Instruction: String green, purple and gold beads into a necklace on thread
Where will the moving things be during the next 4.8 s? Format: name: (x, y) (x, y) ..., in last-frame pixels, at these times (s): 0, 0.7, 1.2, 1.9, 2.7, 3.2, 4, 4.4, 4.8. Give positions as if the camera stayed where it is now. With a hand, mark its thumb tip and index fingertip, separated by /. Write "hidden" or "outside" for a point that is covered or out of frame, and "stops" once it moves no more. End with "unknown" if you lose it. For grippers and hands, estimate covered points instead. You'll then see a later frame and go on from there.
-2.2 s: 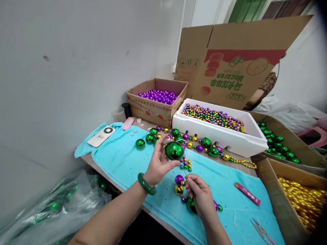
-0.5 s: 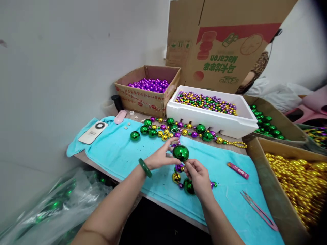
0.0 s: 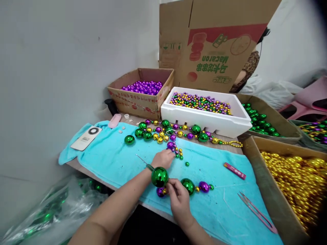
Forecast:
partly strung bead necklace: (185, 186) (193, 167) (196, 169) (192, 170) stops
long beading needle: (145, 162) (162, 154) (174, 146) (169, 149) (169, 147) (174, 148) (170, 151) (172, 151) (175, 152)
large green bead: (159, 177) (172, 169) (183, 162) (180, 162) (180, 160) (182, 159) (180, 162) (181, 162) (183, 162)
small purple bead: hidden hidden (170, 134) (159, 136) (163, 139) (177, 151) (174, 154) (175, 154) (177, 153)
medium gold bead: hidden hidden hidden hidden hidden (165, 138) (160, 137) (165, 141) (171, 146)
left hand: (173, 157)/(175, 158) (177, 142)/(178, 145) (173, 134)/(175, 132) (158, 136)/(160, 132) (161, 137)/(162, 128) (163, 145)/(164, 139) (158, 134)/(160, 136) (165, 143)/(165, 137) (171, 149)/(171, 141)
right hand: (169, 183)/(165, 186) (179, 176)/(176, 180) (191, 174)/(188, 176) (188, 173)/(188, 176) (187, 169)/(187, 172) (189, 169)/(188, 172) (187, 172)/(188, 175) (187, 171)/(187, 174) (188, 170)/(188, 171)

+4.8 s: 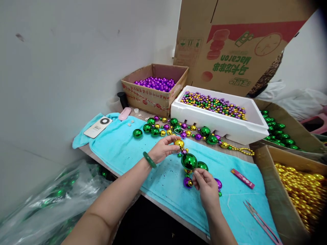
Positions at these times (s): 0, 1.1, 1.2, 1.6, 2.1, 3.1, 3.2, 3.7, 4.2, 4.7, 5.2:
partly strung bead necklace: (198, 169) (192, 166) (192, 166) (189, 168) (187, 170) (184, 184) stops
long beading needle: (182, 151) (171, 152) (171, 149) (169, 142) (198, 147) (182, 160) (182, 160) (179, 161) (182, 162) (185, 155) (183, 159)
large green bead: (189, 161) (166, 166) (165, 171) (170, 178) stops
small purple bead: (184, 152) hidden hidden hidden hidden (175, 171) stops
medium gold bead: (179, 144) (169, 160) (168, 162) (168, 165) (183, 170) (183, 174) stops
small green bead: hidden hidden hidden hidden hidden (164, 132) (164, 132) (162, 132) (166, 134) (188, 163) (188, 166)
medium purple bead: hidden hidden hidden hidden hidden (173, 149) (173, 149) (173, 149) (173, 149) (174, 148) (164, 132)
left hand: (180, 147)/(181, 139) (177, 146)/(181, 149) (176, 142)/(179, 145) (171, 128)/(176, 130) (182, 155)/(184, 156) (162, 131)/(164, 129) (161, 131)/(164, 129) (160, 129)/(162, 131) (164, 133)/(164, 132) (179, 153)/(177, 147) (162, 130)/(165, 131)
right hand: (194, 170)/(194, 172) (172, 165)/(172, 155) (170, 165)/(168, 160) (172, 161)/(170, 161) (194, 169)/(193, 170) (188, 170)/(187, 171) (187, 170)/(187, 171) (185, 170)/(185, 171) (185, 169)/(185, 170) (190, 168)/(190, 169) (190, 170)/(190, 172)

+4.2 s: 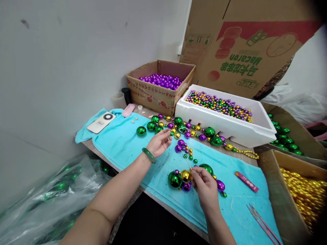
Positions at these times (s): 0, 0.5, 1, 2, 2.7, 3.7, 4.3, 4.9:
long beading needle: (188, 162) (191, 155) (189, 159) (186, 156) stops
small green bead: (172, 133) (195, 163) (193, 167) stops
medium purple bead: (178, 148) (179, 147) (170, 131) (177, 137) (178, 137) (179, 137) (180, 138) (182, 139)
left hand: (170, 132)/(170, 131) (183, 152)/(181, 147) (168, 128)/(170, 130) (180, 139)/(175, 133) (179, 142)/(177, 133) (179, 140)/(177, 133) (181, 141)/(179, 133) (182, 142)/(181, 134)

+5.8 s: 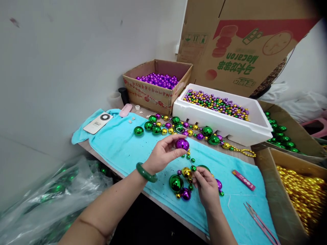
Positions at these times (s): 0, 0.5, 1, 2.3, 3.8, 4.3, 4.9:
long beading needle: (189, 159) (184, 158) (183, 158) (185, 159) (184, 160) (184, 159) (181, 158)
medium purple bead: (182, 145) (171, 140) (170, 140) (175, 141) (177, 144) (176, 143) (168, 141)
left hand: (187, 152)/(187, 138) (177, 139)/(173, 138) (176, 140)/(172, 138) (176, 142)/(178, 134) (178, 148)/(179, 137) (177, 148)/(178, 137) (171, 140)/(168, 138)

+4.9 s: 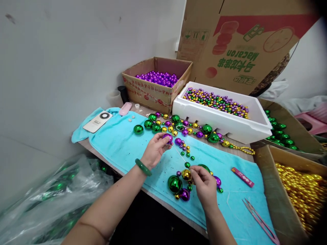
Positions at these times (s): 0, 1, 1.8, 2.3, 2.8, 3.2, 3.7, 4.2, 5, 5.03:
long beading needle: (181, 156) (180, 155) (180, 156) (188, 163) (185, 160) (181, 156) (183, 159) (192, 143) (204, 145) (204, 145)
large green bead: (175, 184) (175, 184) (175, 184) (175, 184) (175, 184) (175, 184) (175, 184) (181, 177) (196, 173) (196, 173)
small purple bead: (179, 174) (179, 174) (179, 174) (179, 174) (179, 174) (179, 174) (179, 174) (187, 169) (205, 168) (205, 169)
medium gold bead: (186, 175) (186, 175) (186, 175) (186, 175) (186, 175) (186, 175) (186, 175) (195, 170) (216, 170) (216, 170)
small green bead: (188, 165) (185, 165) (187, 166) (192, 168) (190, 167) (188, 165) (186, 163) (199, 163) (210, 164) (209, 164)
medium purple bead: (168, 139) (166, 138) (169, 140) (179, 153) (176, 151) (170, 144) (182, 155) (196, 154) (207, 154) (206, 154)
left hand: (170, 138)/(168, 135) (166, 135)/(167, 139) (172, 143)/(173, 136) (181, 163)/(186, 144) (177, 157)/(183, 141) (173, 146)/(172, 138) (183, 159)/(186, 145) (186, 146)/(189, 147) (191, 147)/(192, 149) (192, 147)/(193, 148)
right hand: (191, 169)/(189, 170) (189, 171)/(187, 172) (191, 171)/(189, 171) (194, 171)/(192, 169) (192, 171)/(190, 170) (189, 169)/(188, 169) (189, 168)/(188, 168) (200, 169)/(199, 169) (213, 169)/(209, 169) (212, 169)/(209, 169)

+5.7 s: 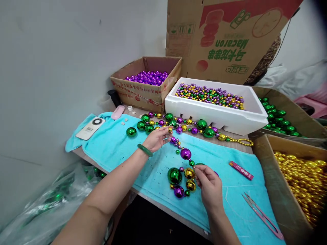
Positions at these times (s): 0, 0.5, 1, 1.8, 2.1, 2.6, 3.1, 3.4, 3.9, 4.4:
partly strung bead necklace: (184, 188) (182, 188) (173, 192) (163, 194) (164, 193) (166, 190) (165, 191) (161, 194) (165, 202) (164, 211)
long beading needle: (178, 142) (174, 142) (161, 134) (131, 110) (133, 113) (139, 127) (141, 128) (142, 131) (144, 135) (141, 123)
large green bead: (175, 176) (168, 176) (157, 179) (142, 184) (144, 183) (145, 180) (143, 182) (133, 187) (129, 209) (128, 221)
small purple bead: (182, 169) (173, 167) (157, 169) (140, 173) (142, 172) (142, 171) (141, 172) (133, 176) (140, 190) hidden
medium gold bead: (190, 174) (180, 171) (156, 161) (139, 165) (141, 164) (142, 163) (140, 163) (138, 168) (149, 181) (150, 189)
small green bead: (192, 163) (185, 161) hidden hidden hidden hidden hidden hidden hidden hidden
medium purple bead: (185, 154) (180, 152) (163, 148) (155, 154) (158, 157) (159, 156) (159, 156) (161, 154) (172, 162) (169, 166)
small gold bead: (170, 129) (168, 133) (164, 142) hidden hidden hidden hidden hidden (176, 159) (171, 162)
left hand: (169, 130)/(173, 127) (170, 136)/(169, 130) (168, 133)/(167, 134) (141, 117)/(140, 119) (143, 119)/(143, 122) (159, 137)/(161, 139) (160, 137)/(161, 140) (166, 143)/(169, 146) (175, 149)/(178, 148) (177, 144)/(182, 145)
right hand: (195, 168)/(194, 169) (187, 166)/(188, 165) (171, 148)/(174, 140) (152, 147)/(154, 143) (154, 146)/(156, 146) (158, 142)/(159, 145) (166, 130)/(168, 133) (192, 102)/(192, 109) (225, 32)/(224, 48) outside/(198, 0)

